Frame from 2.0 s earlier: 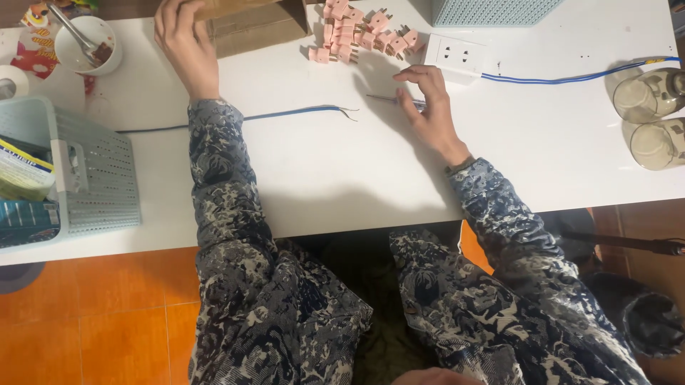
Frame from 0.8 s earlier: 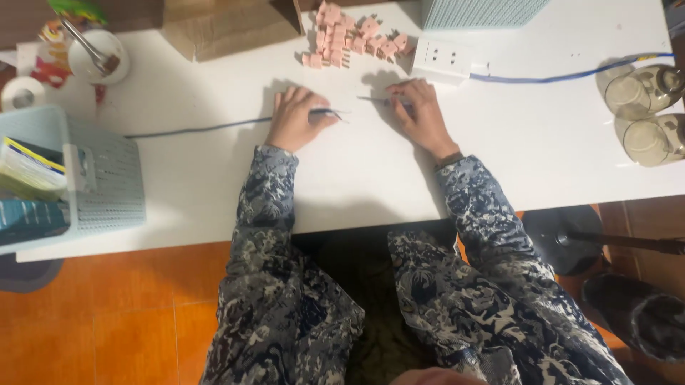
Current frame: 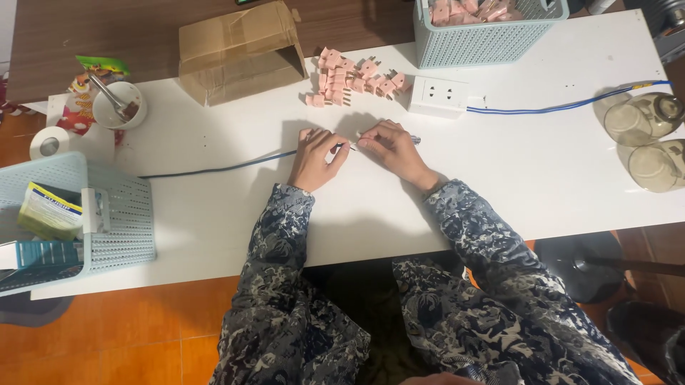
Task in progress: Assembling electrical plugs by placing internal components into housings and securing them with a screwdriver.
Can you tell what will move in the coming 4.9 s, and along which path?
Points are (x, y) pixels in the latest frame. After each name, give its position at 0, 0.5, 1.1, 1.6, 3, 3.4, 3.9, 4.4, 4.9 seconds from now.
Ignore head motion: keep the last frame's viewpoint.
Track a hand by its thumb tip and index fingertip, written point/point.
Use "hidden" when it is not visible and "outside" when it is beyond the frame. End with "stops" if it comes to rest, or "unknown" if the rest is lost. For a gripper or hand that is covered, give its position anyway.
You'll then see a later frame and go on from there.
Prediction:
blue cable with stripped ends: (252, 163) (249, 162) (249, 162) (249, 162) (228, 146) stops
clear-handled screwdriver: (412, 139) (412, 139) (412, 139) (412, 139) (392, 129) (389, 116) (395, 106) (379, 105) (377, 101)
pink plug body: (316, 101) (316, 101) (316, 101) (316, 101) (316, 101) (314, 100) (336, 117) (357, 143) (362, 148)
left hand: (348, 146)/(348, 145) (346, 145)/(346, 143) (349, 145)/(349, 143) (348, 143)/(348, 141) (305, 124)/(303, 128) (313, 104)/(308, 100) (332, 122)/(339, 115) (365, 150)/(359, 137) (367, 157)/(361, 144)
right hand: (358, 143)/(360, 141) (359, 145)/(362, 139) (362, 142)/(363, 139) (360, 139)/(360, 136) (380, 139)/(388, 118) (394, 128)/(397, 119) (398, 108)/(402, 107) (385, 120)/(381, 115) (385, 132)/(379, 109)

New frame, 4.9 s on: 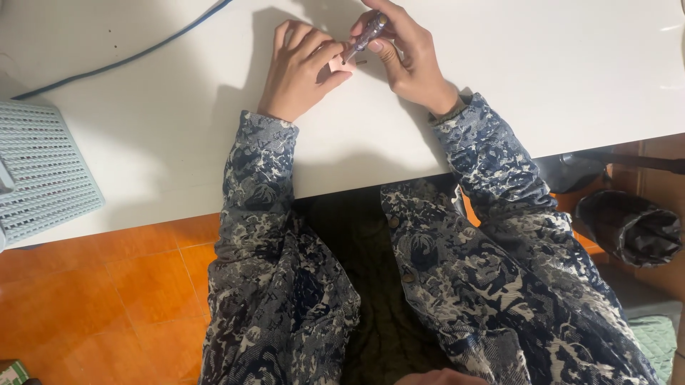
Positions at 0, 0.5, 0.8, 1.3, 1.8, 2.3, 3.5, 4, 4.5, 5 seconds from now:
clear-handled screwdriver: (365, 37) (342, 50) (339, 59) (346, 70) (344, 65) (349, 63) (351, 69) (347, 73) (349, 72) (422, 11)
pink plug body: (342, 62) (332, 69) (330, 73) (334, 77) (334, 79) (338, 78) (336, 80) (334, 79) (336, 78) (342, 65)
left hand: (350, 72)/(341, 55) (353, 74)/(341, 53) (349, 80)/(339, 57) (352, 84)/(337, 74) (354, 88)/(336, 68) (352, 86)/(333, 69) (356, 85)/(339, 66) (351, 83)/(338, 66) (351, 84)/(338, 64) (340, 62)/(345, 50)
right hand: (374, 42)/(366, 2) (338, 57)/(335, 32) (332, 62)/(328, 47) (336, 80)/(329, 47) (342, 70)/(333, 47) (347, 65)/(335, 36) (343, 69)/(332, 48) (344, 69)/(335, 51) (344, 69)/(333, 48) (418, 9)/outside

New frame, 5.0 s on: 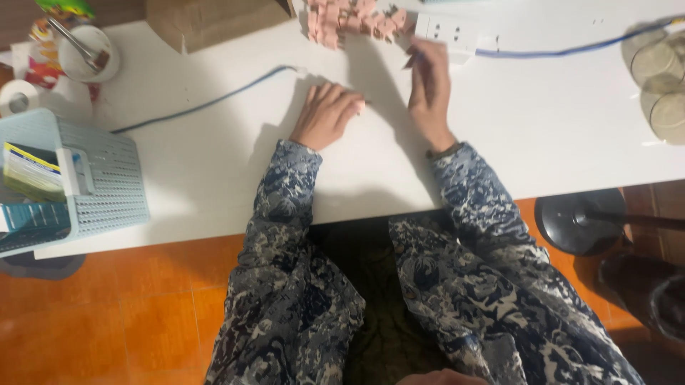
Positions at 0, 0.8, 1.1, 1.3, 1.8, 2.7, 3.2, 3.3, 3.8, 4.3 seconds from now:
clear-handled screwdriver: (417, 62) (399, 101) (400, 97) (390, 90) (400, 88) (389, 98) (424, 71) (417, 75) (379, 96) (370, 95)
pink plug body: (358, 106) (302, 64) (299, 60) (302, 58) (352, 87) (353, 116) stops
left hand: (356, 105)/(361, 97) (285, 57)/(288, 50) (283, 54)/(270, 33) (284, 53)/(284, 38) (341, 76)/(346, 61) (282, 77)/(276, 79) (355, 131)/(350, 106) (354, 127)/(351, 112) (359, 124)/(352, 116) (360, 122)/(352, 116)
right hand: (417, 62)/(410, 41) (367, 117)/(361, 110) (368, 107)/(360, 101) (357, 97)/(348, 88) (357, 104)/(361, 69) (359, 126)/(356, 107) (387, 84)/(405, 81) unknown

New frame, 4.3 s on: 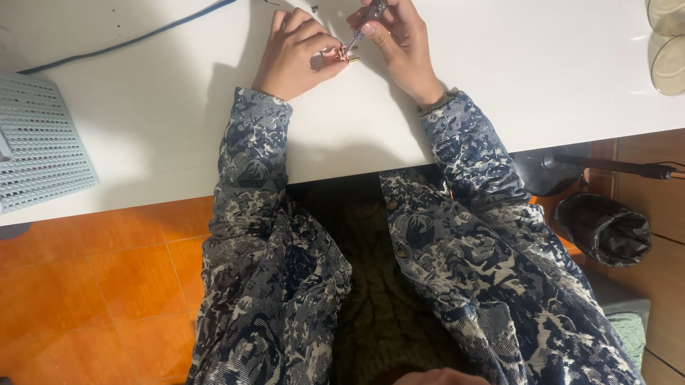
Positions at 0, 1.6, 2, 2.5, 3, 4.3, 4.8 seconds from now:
blue cable with stripped ends: (150, 34) (150, 34) (145, 27) (146, 32) (192, 51) (192, 61) (192, 59)
clear-handled screwdriver: (366, 25) hidden outside outside outside stops
left hand: (348, 60)/(337, 52) (337, 15)/(328, 2) outside (255, 8)/(248, 10) (329, 21)/(329, 27) (334, 29)/(326, 37) (332, 26)/(326, 34)

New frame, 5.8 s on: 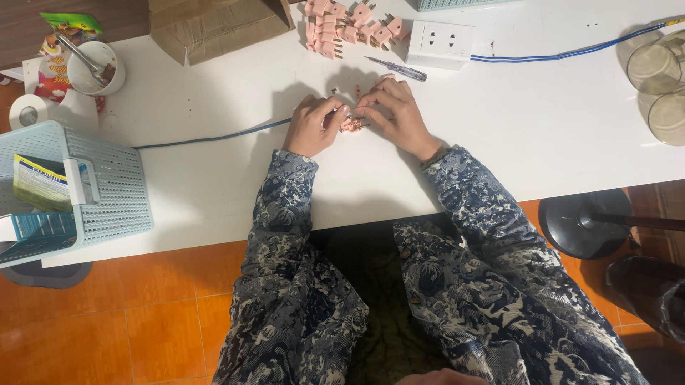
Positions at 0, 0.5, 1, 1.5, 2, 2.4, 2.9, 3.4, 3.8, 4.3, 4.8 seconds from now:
left hand: (348, 109)/(343, 113) (339, 124)/(334, 115) (343, 125)/(338, 119) (342, 115)/(345, 115) (345, 114)/(349, 113) (335, 110)/(329, 120) (339, 109)/(330, 121) (340, 112)/(332, 123) (341, 112)/(334, 124) (347, 125)/(343, 113) (345, 130)/(346, 118)

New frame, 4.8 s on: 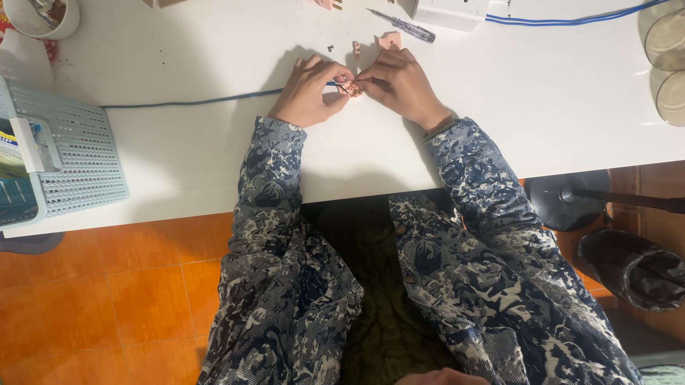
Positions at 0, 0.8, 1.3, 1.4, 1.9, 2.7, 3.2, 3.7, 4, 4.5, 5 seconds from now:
pink plug body: (351, 89) (353, 88) (354, 89) (354, 90) (355, 87) (360, 91) (368, 95) (364, 84) (362, 91) stops
brass plug pin: (360, 79) (361, 79) (361, 81) (362, 82) (363, 81) (369, 84) (378, 88) hidden hidden hidden hidden
left hand: (347, 96)/(349, 82) (346, 96)/(351, 80) (346, 95)/(352, 81) (346, 95)/(353, 82) (348, 92)/(355, 81) (356, 97)/(365, 85) (362, 99)/(363, 88) (357, 96)/(356, 90) (357, 99)/(356, 92) (352, 97)/(347, 90) (348, 99)/(351, 88)
right hand: (359, 85)/(358, 79) (359, 85)/(358, 78) (362, 86)/(358, 80) (362, 85)/(360, 80) (363, 84)/(361, 78) (372, 91)/(368, 85) (382, 92)/(375, 85) (366, 79)/(365, 73) (360, 89)/(361, 82) (362, 88)/(363, 79) (360, 84)/(368, 74)

